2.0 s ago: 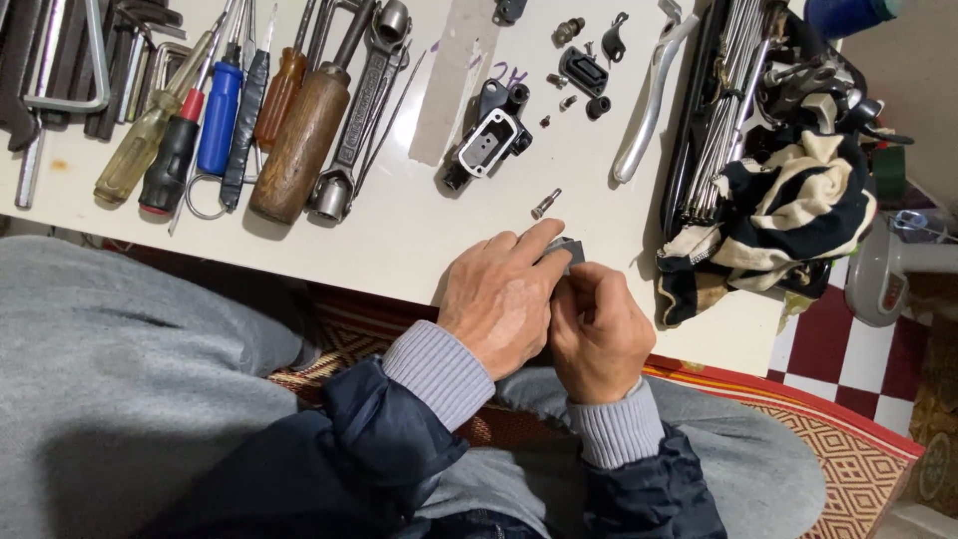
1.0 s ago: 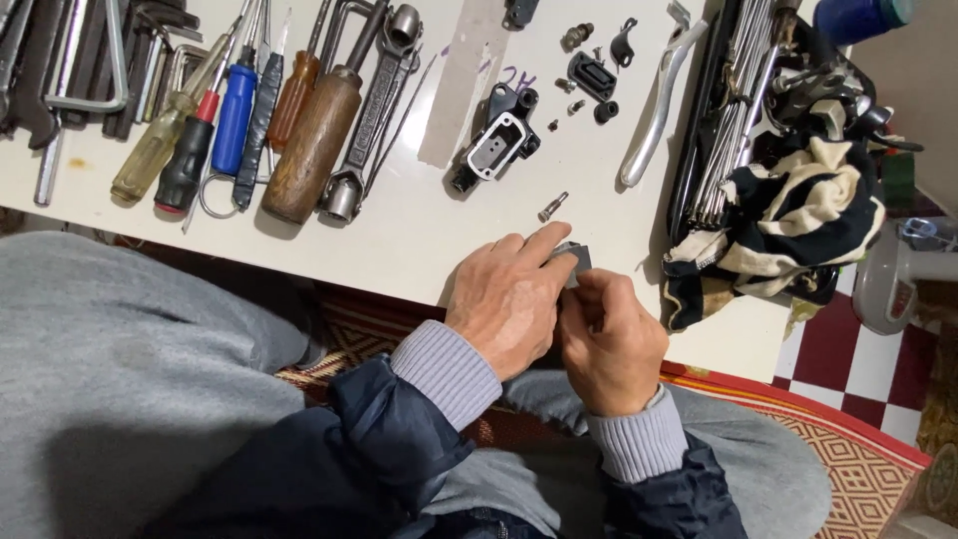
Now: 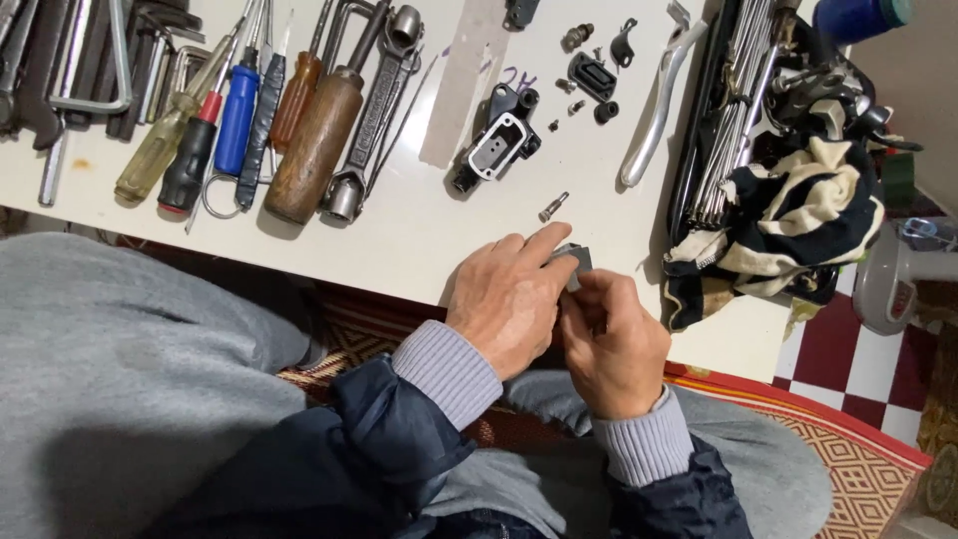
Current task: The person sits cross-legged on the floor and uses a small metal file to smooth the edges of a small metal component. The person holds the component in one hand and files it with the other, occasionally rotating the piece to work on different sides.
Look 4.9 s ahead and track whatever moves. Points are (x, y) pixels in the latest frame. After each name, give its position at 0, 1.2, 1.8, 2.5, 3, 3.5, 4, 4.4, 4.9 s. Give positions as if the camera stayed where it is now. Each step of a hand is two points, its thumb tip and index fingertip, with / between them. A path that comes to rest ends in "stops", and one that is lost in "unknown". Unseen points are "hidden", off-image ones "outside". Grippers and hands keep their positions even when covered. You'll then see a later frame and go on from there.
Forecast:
small metal pin: hidden (611, 305) (617, 305) (590, 298) (571, 293) (569, 299) (570, 298) hidden hidden
right hand: (565, 302)/(584, 281) (622, 306)/(620, 295) (627, 304)/(618, 286) (594, 299)/(623, 276) (584, 298)/(586, 288) (571, 304)/(582, 296) (573, 298)/(578, 300) (571, 298)/(578, 301) (570, 285)/(576, 286)

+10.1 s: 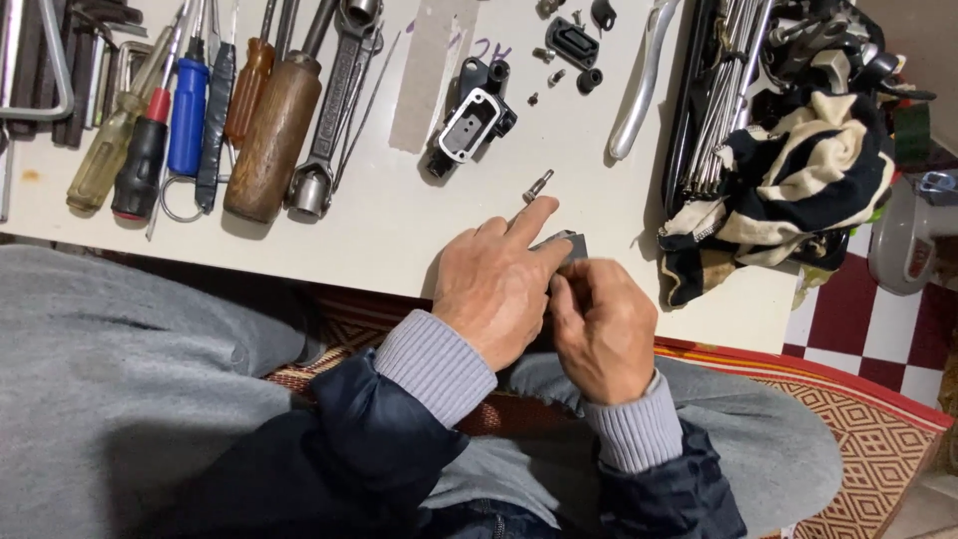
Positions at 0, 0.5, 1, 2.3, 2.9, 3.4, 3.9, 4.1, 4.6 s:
small metal pin: hidden hidden hidden hidden hidden (629, 314) (596, 308) (584, 306) (556, 301)
left hand: (532, 295)/(560, 247) (534, 278)/(560, 253) (534, 273)/(561, 248) (535, 277)/(558, 248) (536, 274)/(560, 250) (525, 278)/(562, 251) stops
right hand: (556, 282)/(560, 279) (558, 289)/(561, 288) (556, 294)/(562, 290) (549, 296)/(553, 291) (562, 270)/(569, 272) (637, 310)/(632, 315) (600, 313)/(594, 310) (566, 308)/(569, 305) (566, 296)/(570, 296)

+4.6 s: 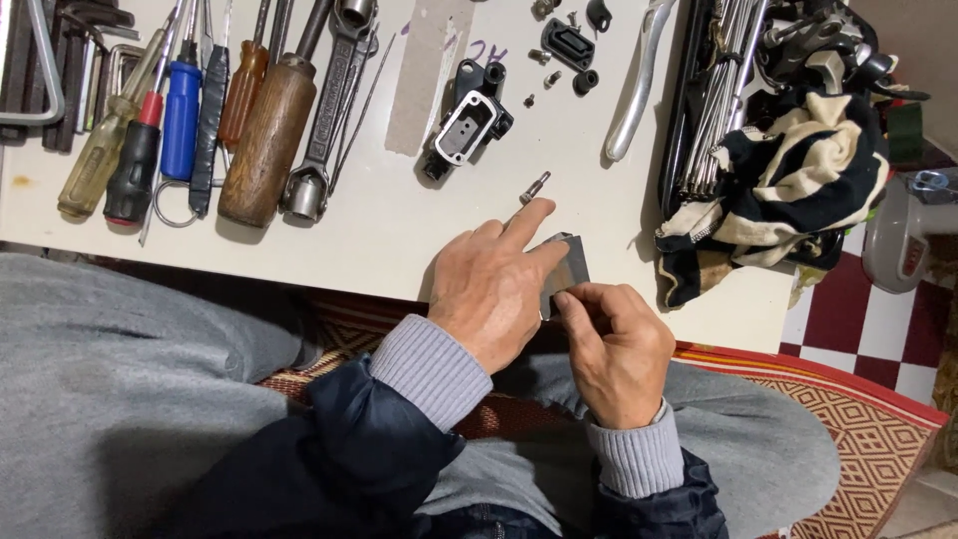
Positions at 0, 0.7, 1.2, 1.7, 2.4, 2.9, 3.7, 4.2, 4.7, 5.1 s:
small metal pin: (555, 299) (609, 318) (570, 296) (551, 290) (553, 291) hidden hidden hidden hidden hidden
right hand: (565, 295)/(569, 294) (623, 322)/(605, 311) (579, 304)/(582, 295) (559, 289)/(560, 284) (558, 291)/(560, 292) (553, 274)/(553, 275) (552, 277)/(556, 277) (554, 309)/(559, 304) (551, 281)/(553, 279) (552, 280)/(553, 279)

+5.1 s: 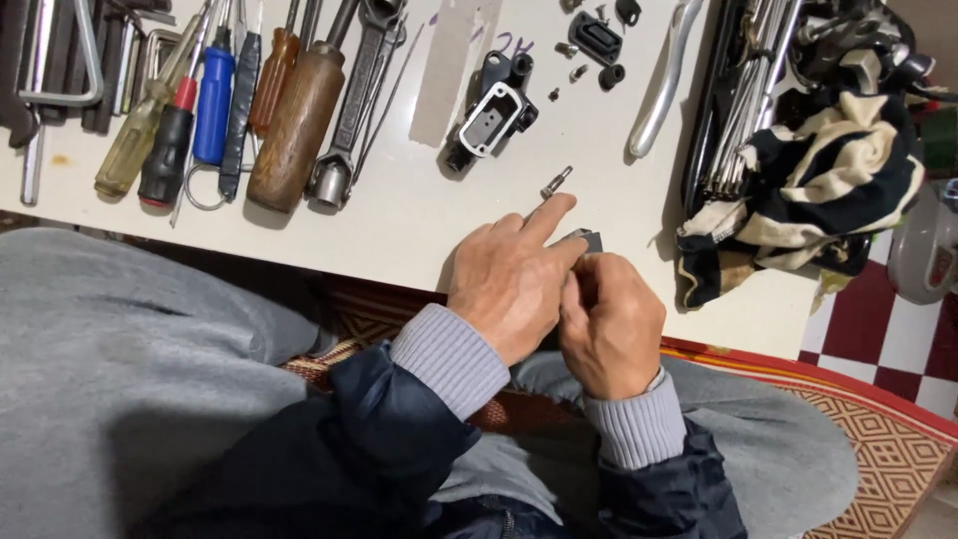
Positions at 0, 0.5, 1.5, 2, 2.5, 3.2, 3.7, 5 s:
right hand: (571, 276)/(571, 274) (568, 302)/(573, 298) (571, 277)/(580, 277) (570, 290)/(574, 286) (587, 261)/(592, 260) (582, 274)/(585, 274) (587, 291)/(587, 289) (631, 330)/(635, 309)

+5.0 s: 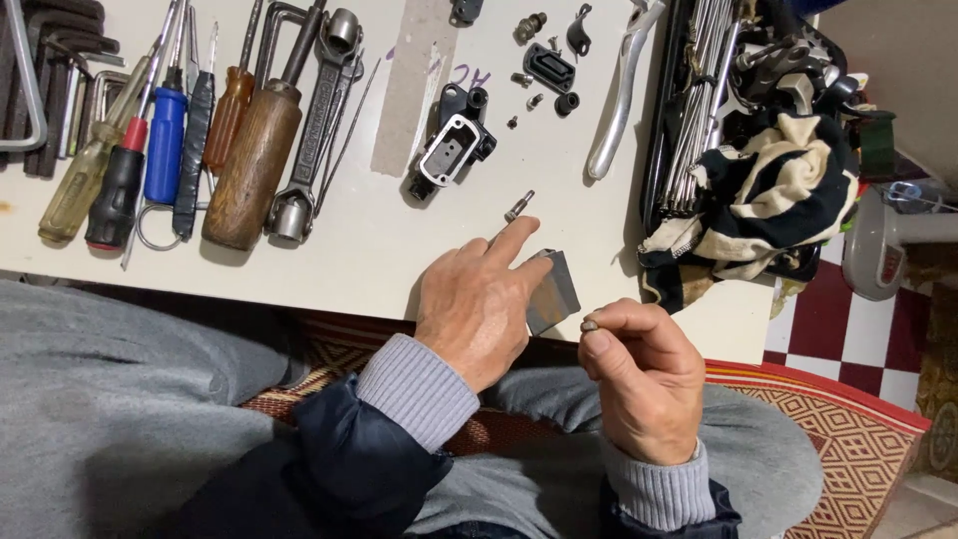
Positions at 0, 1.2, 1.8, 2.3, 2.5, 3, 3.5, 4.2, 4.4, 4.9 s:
small metal pin: (588, 323) hidden hidden hidden hidden hidden hidden (625, 309) (633, 315) hidden
right hand: (594, 342)/(597, 322) (552, 305)/(554, 307) (550, 307)/(556, 307) (543, 296)/(550, 295) (540, 298)/(547, 297) (540, 301)/(549, 300) (542, 284)/(546, 284) (634, 309)/(620, 310) (640, 318)/(630, 320) (582, 317)/(578, 309)

